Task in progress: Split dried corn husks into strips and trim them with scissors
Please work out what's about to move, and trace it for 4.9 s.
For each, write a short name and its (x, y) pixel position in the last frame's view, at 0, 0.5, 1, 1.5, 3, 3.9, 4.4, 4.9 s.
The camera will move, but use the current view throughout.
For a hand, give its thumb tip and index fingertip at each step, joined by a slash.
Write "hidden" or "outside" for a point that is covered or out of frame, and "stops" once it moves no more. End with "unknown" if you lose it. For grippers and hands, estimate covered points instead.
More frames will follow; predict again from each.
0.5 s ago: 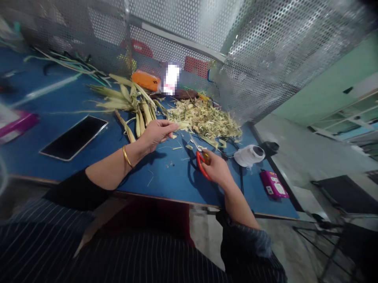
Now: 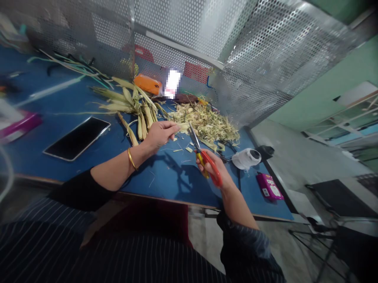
red and yellow scissors: (202, 155) (202, 155) (202, 154) (209, 161) stops
bunch of corn husk strips: (182, 127) (184, 132) (184, 133) (179, 130) (181, 144) (177, 149) (180, 147) (177, 146)
left hand: (181, 127)/(181, 130) (183, 133)/(183, 137) (182, 133)/(181, 138) (185, 127)/(179, 127) (182, 136)/(180, 137) (180, 137)/(178, 140) (183, 138)/(180, 140) (178, 135)/(176, 137)
right hand: (205, 164)/(198, 152) (198, 159)/(197, 153) (197, 157)/(198, 153) (191, 141)/(192, 139) (183, 136)/(186, 140) (183, 139)/(184, 144) (183, 137)/(185, 142) (182, 137)/(184, 140)

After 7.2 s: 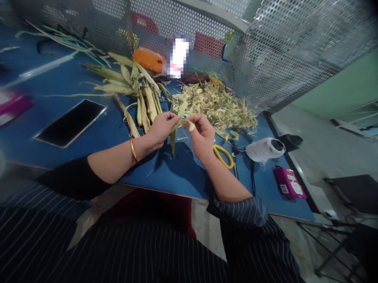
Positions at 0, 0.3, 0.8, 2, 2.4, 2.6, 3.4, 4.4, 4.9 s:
bunch of corn husk strips: (178, 126) (178, 126) (180, 124) (190, 119) (185, 119) (189, 125) (181, 125) (189, 122) (175, 125)
left hand: (180, 117)/(178, 122) (179, 119)/(177, 122) (180, 118)/(178, 122) (190, 121)/(187, 124) (188, 125)/(184, 127) (186, 130)/(182, 136) (173, 122)/(164, 126) (192, 113)/(189, 122) (175, 109)/(176, 115)
right hand: (185, 122)/(187, 124) (174, 128)/(184, 131) (185, 124)/(185, 127) (196, 119)/(197, 124) (196, 119)/(201, 116) (187, 127)/(191, 111) (189, 132)/(196, 142) (190, 122)/(191, 136) (178, 132)/(177, 142)

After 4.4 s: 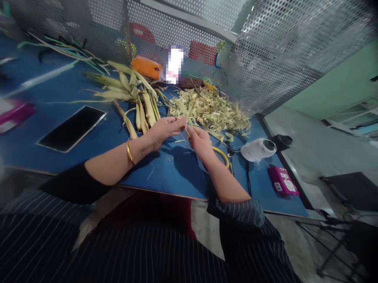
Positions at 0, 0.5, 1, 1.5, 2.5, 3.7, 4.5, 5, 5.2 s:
bunch of corn husk strips: (186, 126) (173, 128) (173, 120) (172, 126) (117, 70) (138, 82) (119, 65) (186, 130) (184, 122)
long dried corn husk stalk: hidden hidden hidden hidden (161, 101) (134, 108) stops
left hand: (188, 117)/(186, 125) (172, 114)/(173, 119) (179, 110)/(178, 120) (174, 115)/(175, 120) (129, 67)/(141, 78) (147, 75)/(149, 88) (128, 63)/(128, 74) (189, 121)/(191, 126) (188, 123)/(186, 128)
right hand: (187, 125)/(188, 138) (176, 135)/(175, 144) (176, 136)/(175, 140) (173, 136)/(176, 145) (169, 69)/(164, 72) unknown

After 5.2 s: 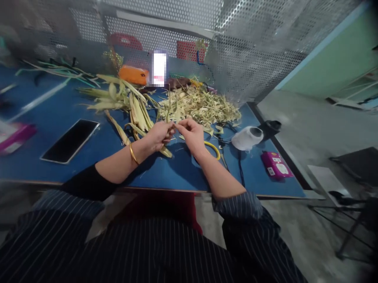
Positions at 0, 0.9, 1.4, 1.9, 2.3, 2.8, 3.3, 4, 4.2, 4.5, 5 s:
bunch of corn husk strips: (171, 123) (147, 104) (162, 115) (162, 118) stops
left hand: (175, 123)/(172, 128) (150, 101)/(150, 103) (166, 107)/(167, 113) (165, 110)/(168, 111) (162, 109)/(166, 108) (161, 110)/(164, 109) (160, 108)/(163, 110) (158, 108)/(162, 109) (158, 109)/(161, 110) (158, 109)/(161, 112) (162, 109)/(164, 114)
right hand: (176, 125)/(178, 128) (157, 118)/(158, 119) (166, 128)/(166, 133) (167, 128)/(167, 136) (170, 125)/(169, 134) (167, 132)/(166, 135) (169, 128)/(173, 132) (174, 128)/(174, 128) (172, 131)/(170, 123) (168, 134)/(163, 124) (173, 131)/(173, 127)

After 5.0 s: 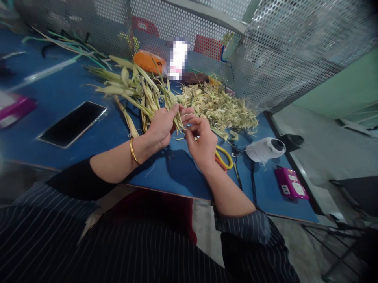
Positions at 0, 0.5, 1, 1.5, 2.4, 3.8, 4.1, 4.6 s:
bunch of corn husk strips: (175, 112) (174, 114) (176, 115) (174, 113) (177, 105) (182, 109) stops
left hand: (180, 102)/(182, 108) (177, 103)/(179, 108) (177, 103)/(180, 107) (175, 101)/(179, 103) (185, 97)/(187, 102) (192, 115)/(197, 121) (190, 115)/(194, 119) (193, 113)/(190, 119)
right hand: (188, 129)/(189, 124) (182, 131)/(179, 126) (186, 127)/(183, 130) (184, 126)/(184, 128) (179, 130)/(179, 132) (186, 125)/(188, 131) stops

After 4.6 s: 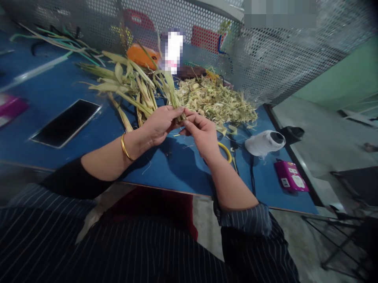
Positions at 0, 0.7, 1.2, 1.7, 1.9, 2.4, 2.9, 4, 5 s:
bunch of corn husk strips: (175, 103) (176, 105) (175, 105) (175, 105) (175, 105) (179, 105) (176, 105) (177, 103) (201, 117)
left hand: (188, 108)/(186, 114) (189, 109)/(187, 115) (186, 111)/(188, 113) (184, 110)/(186, 112) (186, 111)/(186, 113) (191, 111)/(194, 115) (189, 107)/(188, 114) (190, 110)/(186, 115) (192, 124)/(187, 134)
right hand: (183, 120)/(184, 127) (188, 116)/(188, 120) (188, 120)/(187, 125) (184, 123)/(183, 125) (185, 123)/(182, 124) (184, 121)/(185, 128) (179, 125)/(181, 126) (186, 121)/(187, 124) (198, 110)/(195, 120)

